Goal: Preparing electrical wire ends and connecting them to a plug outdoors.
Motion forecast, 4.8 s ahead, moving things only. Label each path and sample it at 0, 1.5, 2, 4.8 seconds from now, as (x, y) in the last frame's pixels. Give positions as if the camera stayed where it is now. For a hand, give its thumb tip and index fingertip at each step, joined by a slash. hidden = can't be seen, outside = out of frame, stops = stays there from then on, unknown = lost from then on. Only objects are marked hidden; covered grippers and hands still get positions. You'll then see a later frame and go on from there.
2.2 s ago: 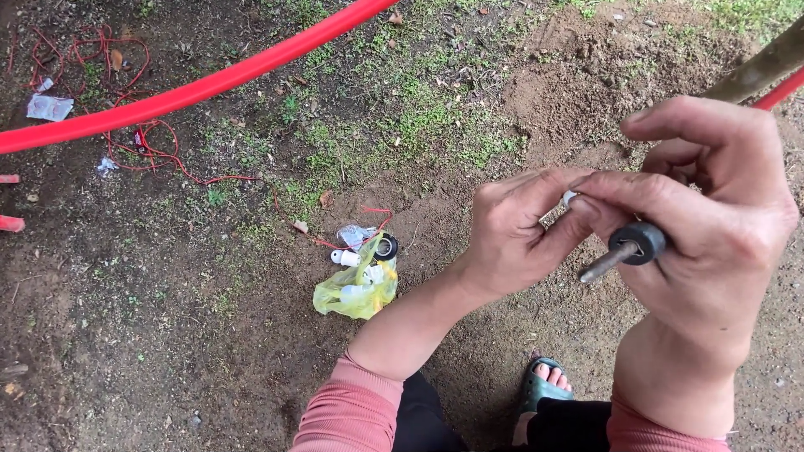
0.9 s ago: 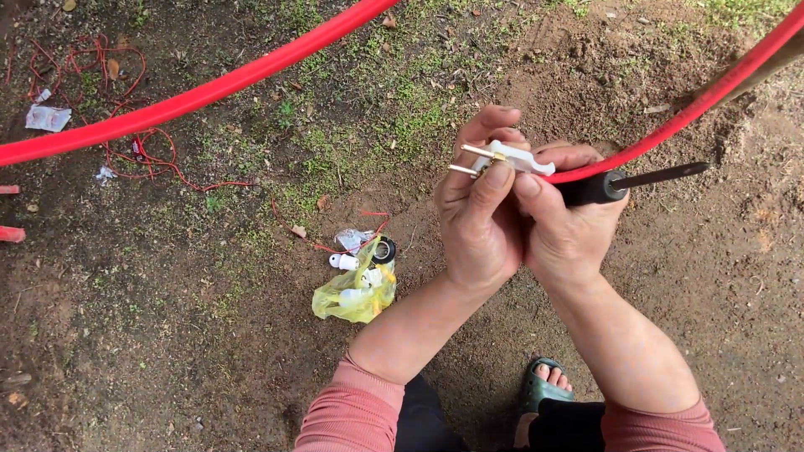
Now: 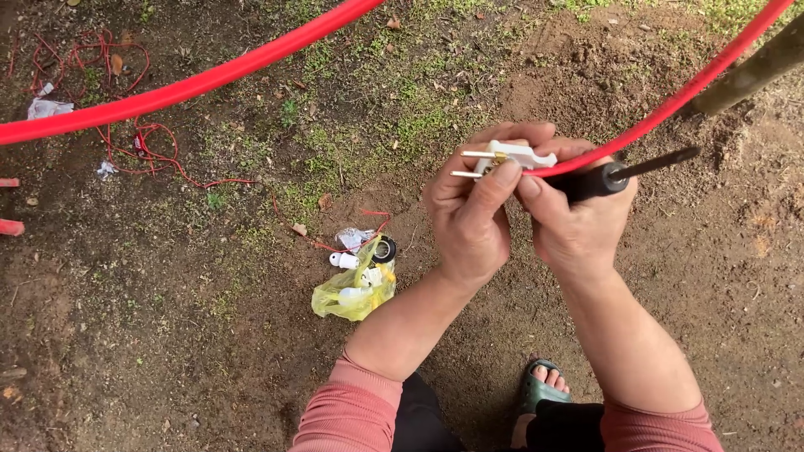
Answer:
black-handled screwdriver: (613, 176) (552, 245) (573, 209) (372, 237)
white two-pin plug body: (513, 156) (491, 188) (496, 175) hidden
thick red cable: (672, 107) (705, 106) (704, 93) hidden
left hand: (514, 167)/(522, 139) (491, 200)/(498, 180) (499, 185)/(505, 167) unknown
right hand: (525, 177)/(540, 149) (524, 203)/(545, 185) (526, 182)/(543, 168) (399, 251)/(400, 225)

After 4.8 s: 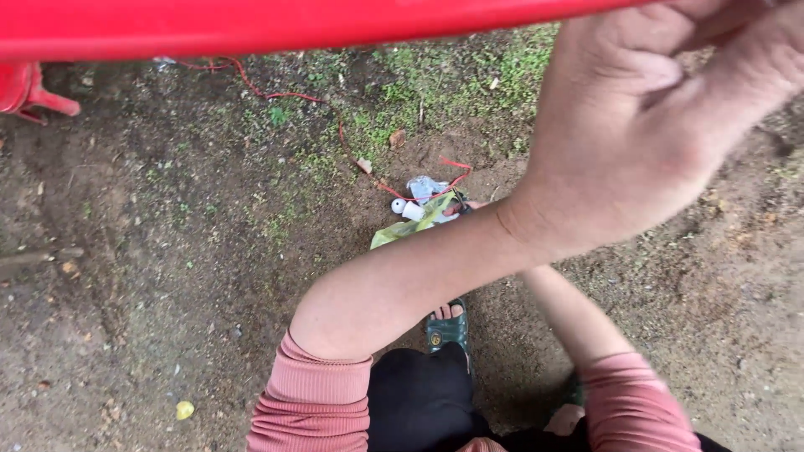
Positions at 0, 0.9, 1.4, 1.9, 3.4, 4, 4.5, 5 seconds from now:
black-handled screwdriver: (462, 203) outside outside outside outside outside outside outside
right hand: (492, 226)/(499, 197) outside outside outside outside outside outside outside

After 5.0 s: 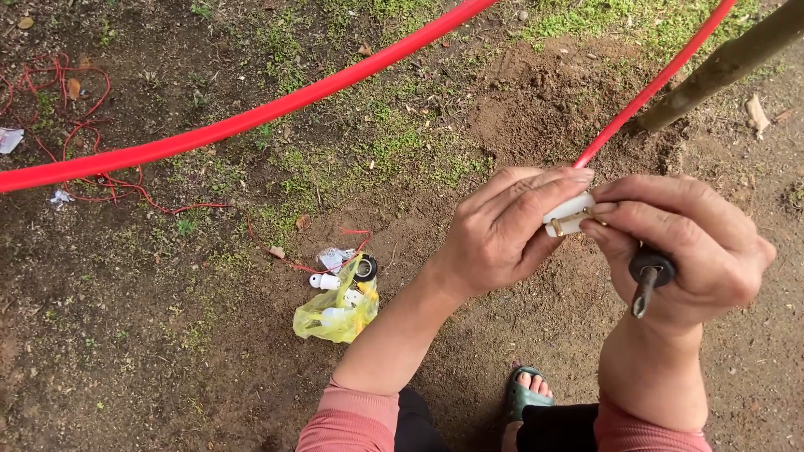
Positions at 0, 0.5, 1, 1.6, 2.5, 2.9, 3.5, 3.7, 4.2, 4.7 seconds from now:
black-handled screwdriver: (649, 272) (654, 253) (588, 233) (570, 223) (574, 225) (565, 221) (632, 246) (607, 257) (632, 219) (645, 247)
white two-pin plug body: (569, 208) (568, 218) (535, 162) (533, 167) (530, 173) (517, 173) (562, 198) (564, 196) (542, 182) (508, 150)
white plug cover half: (569, 226) (570, 232) (536, 175) (543, 175) (535, 189) (521, 189) (556, 212) (557, 211) (545, 196) (507, 164)
thick red cable: (647, 95) (647, 89) (706, 102) (679, 91) (678, 86) (660, 83) (631, 90) (625, 84) (682, 87) (645, 122)
left hand: (568, 230)/(577, 178) (565, 222)/(577, 182) (550, 193)/(548, 141) (538, 193)/(544, 142) (553, 199)/(549, 150) (538, 196)/(532, 151) (568, 205)/(565, 170) (568, 207)/(569, 168) (556, 198)/(554, 152) (501, 173)/(513, 137)
right hand: (581, 228)/(605, 210) (577, 243)/(596, 203) (541, 198)/(559, 172) (539, 185)/(558, 157) (549, 168)/(564, 159) (538, 182)/(554, 161) (568, 210)/(589, 196) (563, 207)/(587, 199) (561, 205)/(577, 171) (579, 200)/(621, 198)

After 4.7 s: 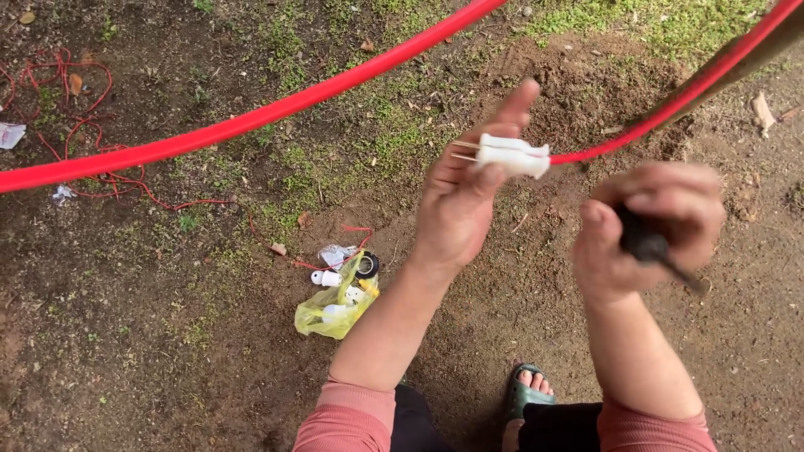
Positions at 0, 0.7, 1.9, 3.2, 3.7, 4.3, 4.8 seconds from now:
black-handled screwdriver: (651, 247) (623, 219) (603, 166) (651, 157) (627, 155) (613, 160) (624, 164)
white two-pin plug body: (513, 148) (542, 197) (550, 154) (578, 165) (572, 169) (554, 168) (557, 180)
white plug cover half: (511, 162) (542, 210) (556, 164) (591, 172) (574, 173) (556, 171) (559, 182)
thick red cable: (653, 121) (716, 161) (655, 89) hidden (601, 139) (577, 138) (581, 140)
left hand: (506, 172)/(518, 135) (542, 219)/(541, 177) (551, 179)/(535, 148) (558, 209)/(561, 167) (546, 178)/(552, 163) (534, 169)/(550, 167) (541, 189)/(562, 173)
right hand: (585, 200)/(627, 198) (546, 223)/(558, 189) (574, 155)/(553, 142) (624, 147)/(622, 136) (581, 152)/(593, 140) (584, 158)/(573, 151) (577, 169)/(564, 147)

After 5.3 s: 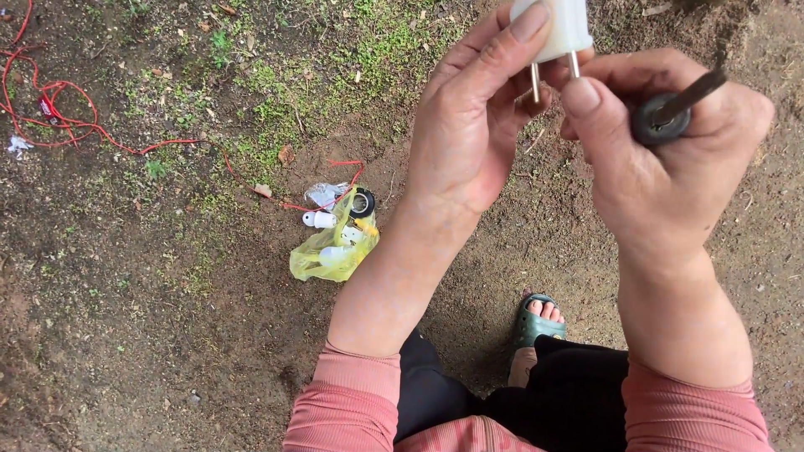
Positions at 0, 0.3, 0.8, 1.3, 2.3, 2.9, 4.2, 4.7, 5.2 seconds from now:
black-handled screwdriver: (666, 116) (658, 122) (616, 137) (625, 74) (711, 40) outside (773, 48) (754, 52) (761, 66)
white two-pin plug body: (553, 25) (547, 31) (514, 27) (537, 22) (659, 42) (743, 17) (702, 61) (688, 47) (684, 52)
white plug cover half: (555, 28) (548, 34) (512, 30) (536, 25) (663, 46) (767, 19) (728, 65) (709, 54) (702, 58)
left hand: (534, 30)/(545, 17) (528, 35)/(553, 18) (498, 51)/(525, 5) (528, 53)/(520, 8) (707, 3)/(642, 59) (703, 148)/(721, 10) (693, 167)/(661, 139) (655, 148)/(629, 136) (631, 144)/(615, 147)
right hand: (567, 71)/(571, 73) (556, 89)/(561, 105) (532, 94)/(539, 105) (541, 57)/(569, 49) (640, 69)/(637, 56) (783, 26)/(708, 47) (749, 83)/(694, 102) (712, 85)/(660, 64) (685, 85)/(638, 58)

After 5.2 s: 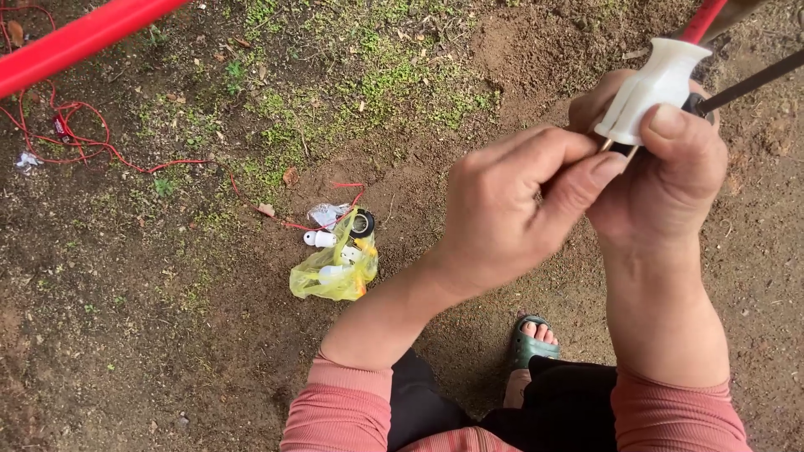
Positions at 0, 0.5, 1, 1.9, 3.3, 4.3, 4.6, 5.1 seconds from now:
black-handled screwdriver: (707, 105) (676, 100) (690, 121) (720, 139) (685, 118) (674, 106) (645, 93) (666, 104)
white two-pin plug body: (644, 93) (620, 104) (636, 131) (613, 151) (557, 128) (559, 139) (549, 125) (553, 133)
white plug cover half: (658, 98) (634, 107) (645, 142) (615, 156) (558, 131) (560, 141) (549, 128) (550, 136)
thick red cable: (703, 19) (655, 23) (739, 56) (756, 112) (668, 24) (664, 34) (635, 28) (638, 33)
left hand: (603, 165)/(592, 168) (605, 167)/(596, 129) (618, 187)/(592, 146) (585, 169)/(577, 143) (567, 143)/(557, 109) (569, 160)/(563, 134) (558, 146)/(548, 124) (548, 158)/(556, 119)
right hand: (648, 119)/(610, 96) (644, 124)/(608, 108) (635, 168)/(603, 126) (632, 175)/(627, 127) (596, 95)/(616, 103) (578, 101)/(619, 116) (568, 87)/(602, 96) (581, 91)/(600, 113)

